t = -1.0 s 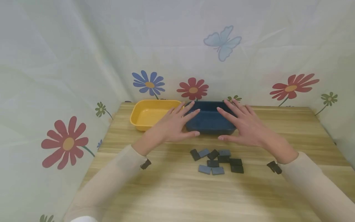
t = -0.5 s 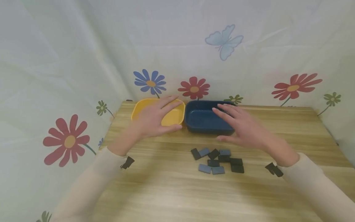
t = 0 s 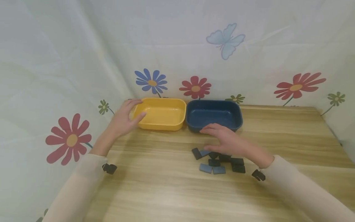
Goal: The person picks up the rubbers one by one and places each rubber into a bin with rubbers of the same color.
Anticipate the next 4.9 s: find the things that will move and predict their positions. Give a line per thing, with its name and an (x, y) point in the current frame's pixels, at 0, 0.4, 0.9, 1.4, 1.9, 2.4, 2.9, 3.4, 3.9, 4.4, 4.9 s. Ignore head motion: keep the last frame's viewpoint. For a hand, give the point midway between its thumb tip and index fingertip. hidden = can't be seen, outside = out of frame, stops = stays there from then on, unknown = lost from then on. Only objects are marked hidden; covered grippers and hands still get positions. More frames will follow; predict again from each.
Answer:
black rectangular rubber: (196, 154) (196, 154) (196, 153) (196, 154) (197, 153) (197, 153) (196, 153) (196, 154) (188, 144) (183, 129) (180, 125)
left hand: (142, 107) (131, 107) (131, 111) (132, 112) stops
right hand: (198, 140) (193, 148) (193, 152) (194, 152) (194, 152) (194, 152) (193, 152) (193, 152) (186, 142) (182, 129) (179, 125)

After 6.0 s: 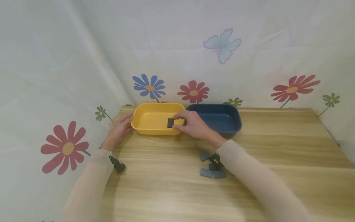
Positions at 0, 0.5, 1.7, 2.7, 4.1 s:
black rectangular rubber: (170, 123) (160, 117) (155, 113) (158, 117) (158, 118)
right hand: (170, 123) (159, 117) (154, 113) (157, 118) (153, 109)

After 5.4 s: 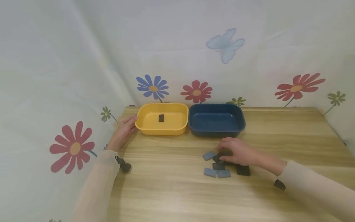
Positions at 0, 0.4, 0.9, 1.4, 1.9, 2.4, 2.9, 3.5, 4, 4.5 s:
black rectangular rubber: (217, 158) (218, 158) (218, 158) (216, 158) (216, 157) (216, 157) (216, 157) (212, 149) (192, 131) (177, 117)
right hand: (214, 153) (216, 155) (215, 155) (212, 155) (210, 156) (211, 157) (211, 157) (209, 149) (191, 132) (174, 118)

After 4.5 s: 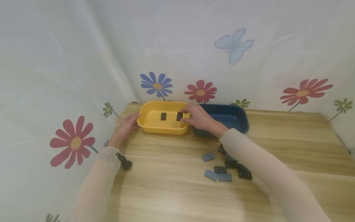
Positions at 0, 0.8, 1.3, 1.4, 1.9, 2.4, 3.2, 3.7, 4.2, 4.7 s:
black rectangular rubber: (180, 117) (171, 112) (171, 114) (171, 115) (171, 117) stops
right hand: (177, 117) (168, 113) (169, 115) (169, 115) (170, 118) (171, 118) (170, 118) (168, 115) (173, 107) (206, 114)

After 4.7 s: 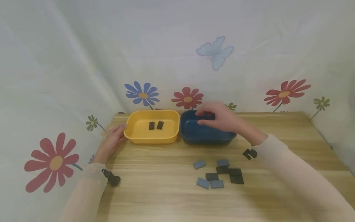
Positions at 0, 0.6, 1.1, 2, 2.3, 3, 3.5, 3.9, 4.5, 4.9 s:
black rectangular rubber: (235, 172) (235, 172) (235, 172) (235, 172) (235, 170) (233, 167) (234, 167) (235, 165) (221, 150) (199, 138)
right hand: (193, 120) (221, 140) (226, 151) (234, 169) (234, 167) (229, 164) (228, 166) (230, 163) (218, 149) (196, 139)

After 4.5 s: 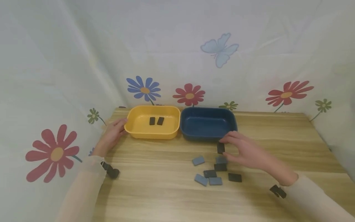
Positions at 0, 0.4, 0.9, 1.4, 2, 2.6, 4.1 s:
black rectangular rubber: (221, 148) (199, 136) (181, 125) (174, 118) (168, 117) (167, 120) (168, 122)
right hand: (217, 147) (196, 136) (179, 125) (172, 119) (165, 117) (165, 120) (165, 121)

